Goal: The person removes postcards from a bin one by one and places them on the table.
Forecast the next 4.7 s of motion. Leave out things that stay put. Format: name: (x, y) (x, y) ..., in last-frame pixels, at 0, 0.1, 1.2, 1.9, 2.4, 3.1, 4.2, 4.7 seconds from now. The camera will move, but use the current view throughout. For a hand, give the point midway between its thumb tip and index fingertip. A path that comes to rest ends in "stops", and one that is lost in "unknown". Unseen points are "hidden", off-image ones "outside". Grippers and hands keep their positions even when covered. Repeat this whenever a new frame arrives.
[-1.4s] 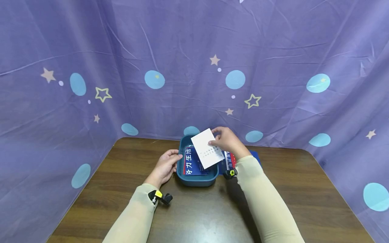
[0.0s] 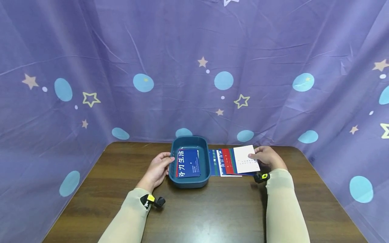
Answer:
white postcard with small gray text: (246, 159) (245, 160) (235, 163) stops
blue postcard with large white characters: (189, 163) (189, 163) (189, 163) (189, 163) (189, 163) (189, 162) (227, 151) (249, 154)
right hand: (247, 157) (246, 158) (238, 147) (204, 149) (183, 149) (186, 152) (227, 143) (250, 146)

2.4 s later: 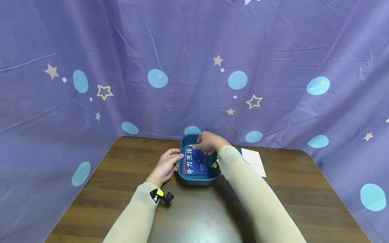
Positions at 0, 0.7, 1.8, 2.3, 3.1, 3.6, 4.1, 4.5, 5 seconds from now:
blue postcard with large white characters: (196, 161) (197, 160) (240, 150) (260, 155) (256, 162) stops
right hand: (192, 147) (194, 150) (236, 143) (259, 147) (257, 159) (256, 155) (222, 145) (195, 145) (189, 152)

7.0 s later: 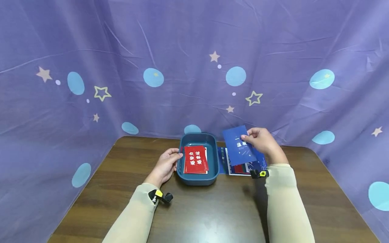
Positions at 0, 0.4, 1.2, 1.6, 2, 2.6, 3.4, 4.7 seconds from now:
blue postcard with small central text: (239, 145) (256, 146) (259, 160) (258, 161) (258, 161) (256, 164) stops
red postcard with bold white characters: (195, 159) (195, 159) (195, 159) (195, 159) (195, 159) (195, 159) (195, 159) (198, 147)
right hand: (240, 139) (256, 140) (260, 156) (260, 158) (259, 155) (232, 141) (191, 147) (202, 137)

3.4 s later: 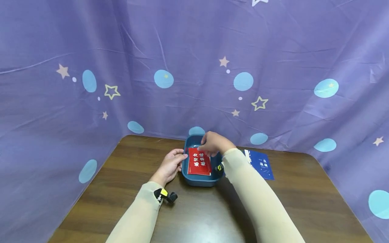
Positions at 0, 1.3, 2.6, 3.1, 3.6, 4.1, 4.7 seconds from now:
red postcard with bold white characters: (199, 161) (208, 148) (264, 152) (266, 162) (266, 165) (265, 165) (268, 166)
right hand: (196, 148) (208, 139) (264, 145) (265, 158) (266, 163) (265, 161) (233, 147)

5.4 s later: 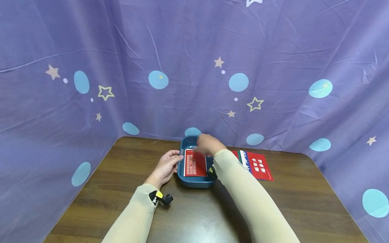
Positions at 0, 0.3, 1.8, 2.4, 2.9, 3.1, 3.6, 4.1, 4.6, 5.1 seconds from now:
red postcard with boxed white text: (195, 163) (195, 163) (217, 147) (238, 145) (264, 154) (266, 160) (263, 165) stops
right hand: (192, 153) (190, 158) (217, 140) (239, 139) (266, 149) (268, 156) (264, 164) (266, 163) (239, 147) (197, 148)

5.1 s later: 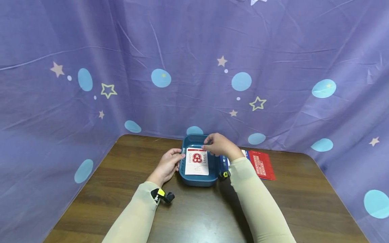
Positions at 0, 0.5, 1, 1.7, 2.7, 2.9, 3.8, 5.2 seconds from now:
white postcard with red round emblem: (197, 161) (196, 161) (197, 161) (203, 157) (245, 147) (261, 151) (265, 164) (264, 165)
cream postcard with handwritten characters: hidden hidden hidden (196, 171) (206, 161) stops
right hand: (199, 147) (189, 156) (192, 153) (203, 143) (246, 139) (262, 144) (267, 163) (198, 154)

